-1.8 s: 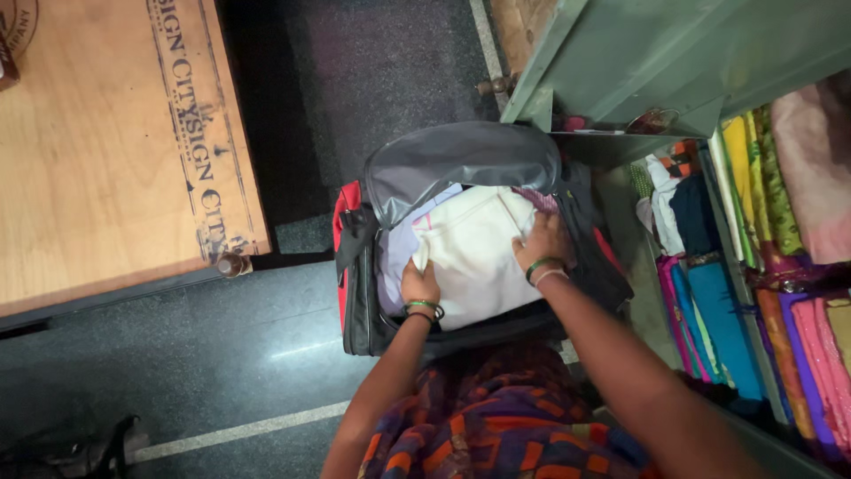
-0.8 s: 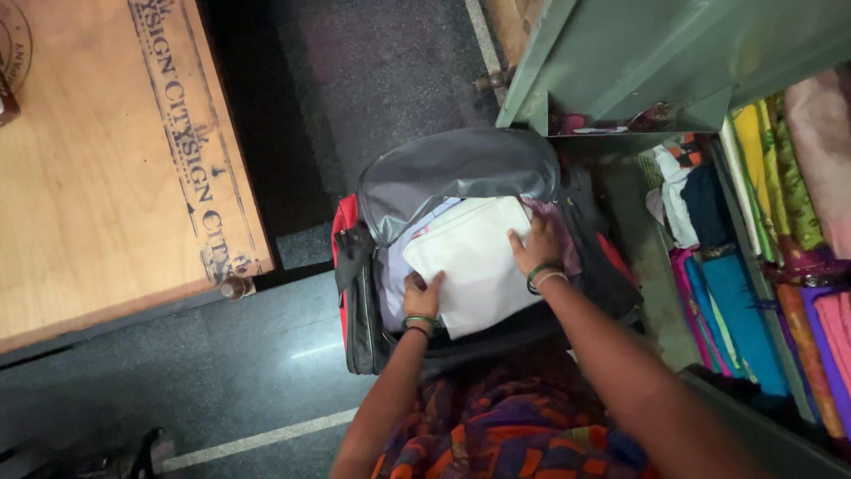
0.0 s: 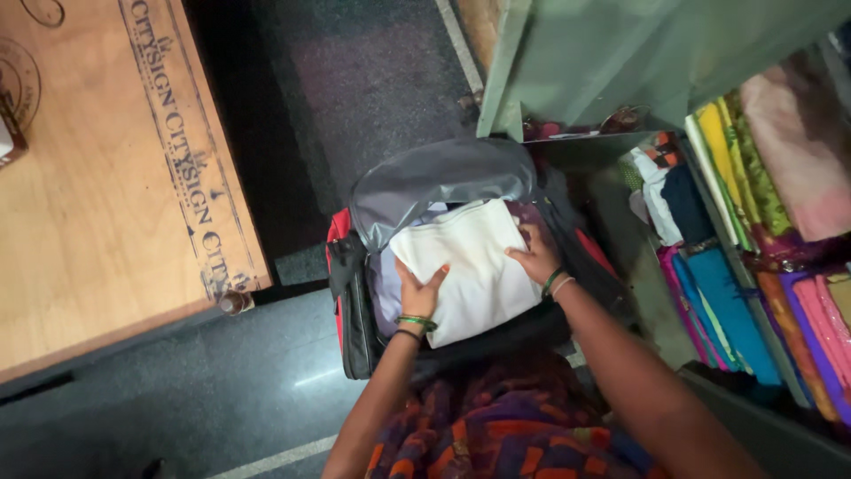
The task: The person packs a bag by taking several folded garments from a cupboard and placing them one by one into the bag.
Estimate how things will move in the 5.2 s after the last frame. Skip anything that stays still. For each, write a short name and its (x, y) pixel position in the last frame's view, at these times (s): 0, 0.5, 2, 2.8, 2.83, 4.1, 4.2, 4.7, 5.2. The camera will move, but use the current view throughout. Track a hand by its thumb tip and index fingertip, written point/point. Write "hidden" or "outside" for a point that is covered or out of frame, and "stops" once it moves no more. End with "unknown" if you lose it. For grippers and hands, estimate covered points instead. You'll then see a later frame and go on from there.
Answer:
folded white cloth: (467, 269) (481, 268) outside outside outside outside outside outside outside
left hand: (445, 268)/(399, 248) (454, 276)/(442, 233) outside outside outside outside outside outside outside
right hand: (508, 252)/(521, 229) (540, 278)/(521, 239) outside outside outside outside outside outside outside

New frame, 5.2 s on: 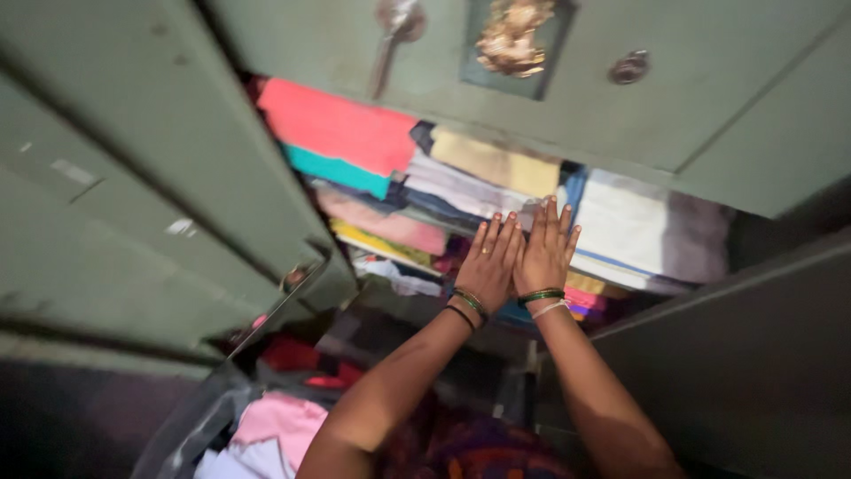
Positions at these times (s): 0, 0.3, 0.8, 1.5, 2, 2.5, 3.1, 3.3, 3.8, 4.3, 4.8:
folded lavender garment: (242, 464) (242, 464) (242, 464) (242, 464) (242, 464) outside (262, 472) (273, 474) (309, 467) (298, 470) (272, 466)
left hand: (513, 267)/(515, 225) (434, 292)/(433, 251) (314, 405)/(293, 360) outside outside outside outside outside outside outside outside
right hand: (520, 234)/(541, 206) (439, 257)/(455, 223) (306, 358)/(302, 319) (285, 470)/(272, 460) (320, 477)/(326, 459) outside/(309, 455) (295, 446)/(299, 452) (332, 441)/(333, 442) (331, 430)/(337, 436) (326, 443)/(324, 394) (314, 433)/(303, 380)

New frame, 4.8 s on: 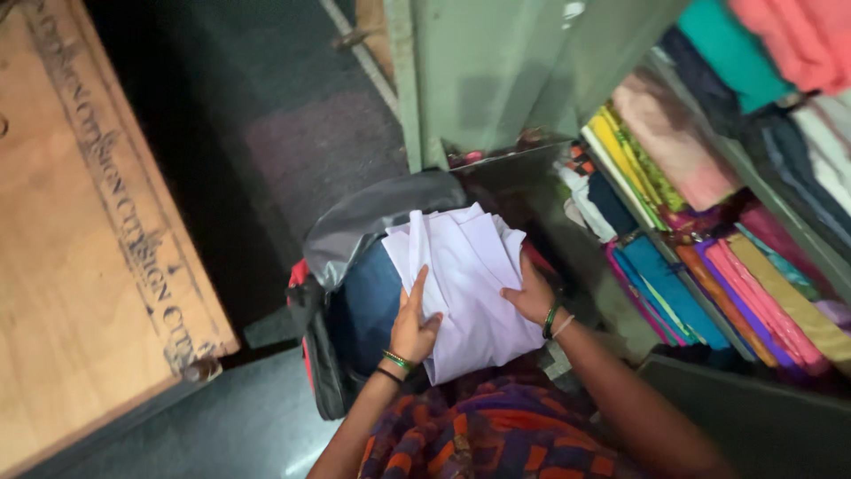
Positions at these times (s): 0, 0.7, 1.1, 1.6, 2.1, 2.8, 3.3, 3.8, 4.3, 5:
folded lavender garment: (465, 290) (668, 298) outside outside outside outside outside outside outside outside
left hand: (438, 318)/(422, 265) (589, 299)/(609, 231) (734, 346)/(793, 286) outside outside outside outside outside outside (788, 288)/(807, 240)
right hand: (502, 291)/(520, 243) (646, 313)/(703, 279) (789, 389)/outside outside outside outside outside outside outside (830, 273)/outside

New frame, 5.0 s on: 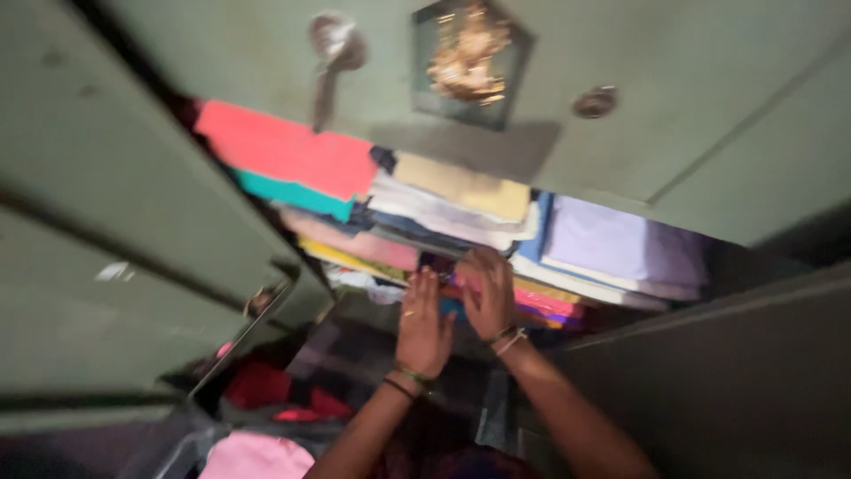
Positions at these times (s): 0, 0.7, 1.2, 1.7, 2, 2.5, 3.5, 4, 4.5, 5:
pink striped garment: (257, 458) (257, 458) (257, 458) (257, 458) (266, 478) (269, 465) (277, 464) outside outside outside
left hand: (450, 314)/(428, 274) (244, 460)/(192, 444) outside outside outside outside outside outside outside outside
right hand: (465, 282)/(472, 251) (253, 428)/(234, 405) outside outside outside outside outside (279, 475)/outside outside outside

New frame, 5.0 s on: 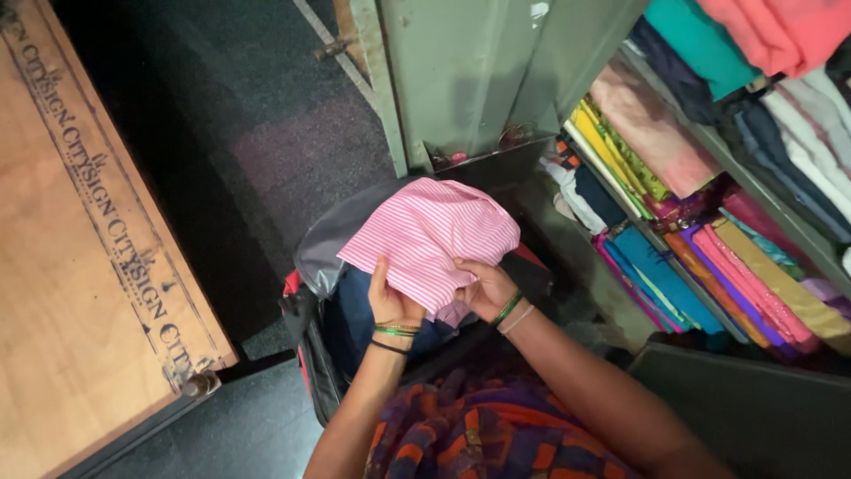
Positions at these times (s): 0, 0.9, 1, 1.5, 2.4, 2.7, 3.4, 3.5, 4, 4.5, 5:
pink striped garment: (428, 239) (536, 258) (566, 271) (635, 271) outside outside outside outside outside outside outside
left hand: (381, 257)/(402, 239) (465, 256)/(477, 249) (486, 261)/(497, 253) (548, 265)/(554, 255) (776, 276)/(788, 263) outside outside outside outside outside outside
right hand: (459, 262)/(450, 258) (550, 262)/(513, 250) (570, 259)/(533, 244) (676, 265)/(644, 247) (840, 349)/(825, 332) outside outside outside outside outside outside

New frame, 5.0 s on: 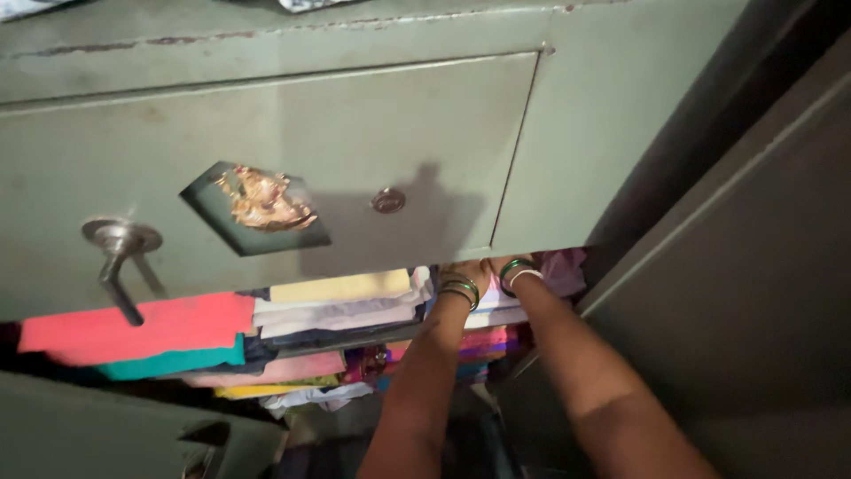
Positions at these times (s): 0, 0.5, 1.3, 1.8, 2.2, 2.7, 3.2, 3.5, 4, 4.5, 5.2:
pink striped garment: (493, 279) (531, 275) (489, 316) (489, 316) (489, 316) hidden hidden hidden hidden hidden hidden
left hand: (487, 258)/(476, 237) (470, 295)/(466, 251) (382, 437)/(363, 400) outside outside outside outside outside outside outside outside
right hand: (486, 250)/(492, 233) (472, 257)/(488, 233) (377, 396)/(360, 376) outside outside outside outside outside outside outside outside

